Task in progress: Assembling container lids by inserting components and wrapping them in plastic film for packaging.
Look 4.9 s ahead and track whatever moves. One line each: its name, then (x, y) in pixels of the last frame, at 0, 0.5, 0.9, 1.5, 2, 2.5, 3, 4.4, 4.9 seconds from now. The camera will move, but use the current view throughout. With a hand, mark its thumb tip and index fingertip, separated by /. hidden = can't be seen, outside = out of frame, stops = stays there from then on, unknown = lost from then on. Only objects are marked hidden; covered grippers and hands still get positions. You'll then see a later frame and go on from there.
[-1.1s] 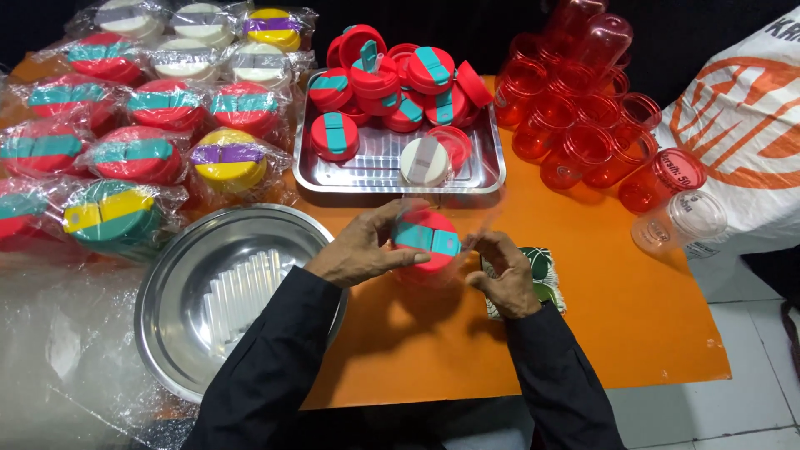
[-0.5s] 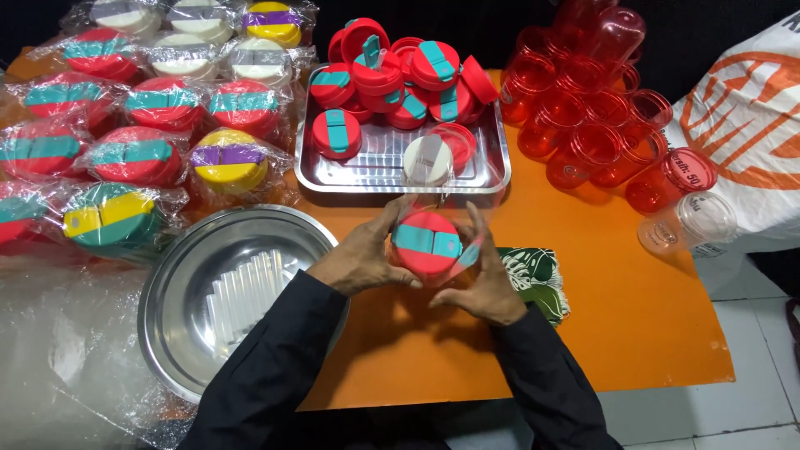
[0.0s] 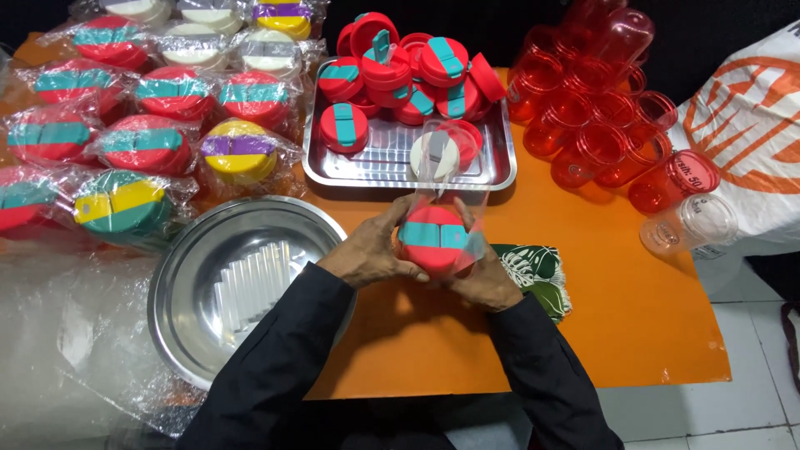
left hand: (438, 286)/(434, 194) (430, 238)/(430, 204) (424, 235)/(411, 205) (405, 221)/(407, 208) (400, 223)/(404, 212) (396, 187)/(404, 220) (418, 248)/(385, 205) (405, 258)/(408, 200) (406, 259)/(405, 204)
right hand: (428, 279)/(457, 199) (466, 235)/(467, 211) (490, 220)/(483, 210) (491, 215)/(490, 197) (497, 218)/(494, 204) (566, 207)/(492, 235) (494, 230)/(494, 237) (477, 252)/(474, 244) (466, 248)/(467, 242)

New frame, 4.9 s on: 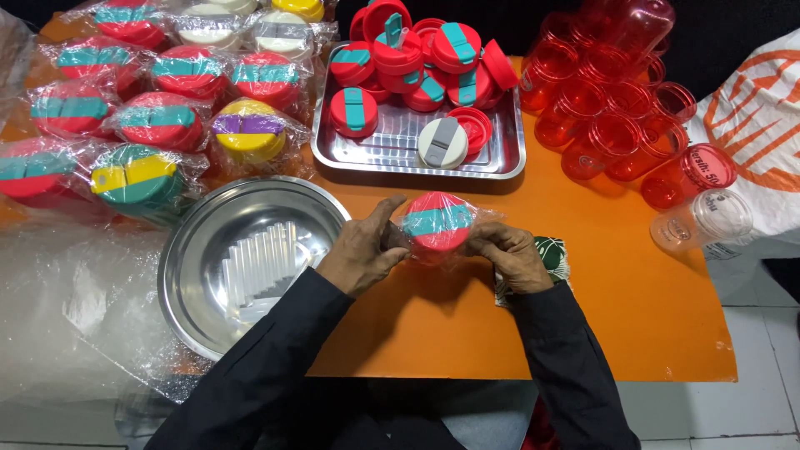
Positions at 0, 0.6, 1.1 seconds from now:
right hand: (468, 244)/(469, 239) (506, 253)/(535, 219) (418, 283)/(458, 248)

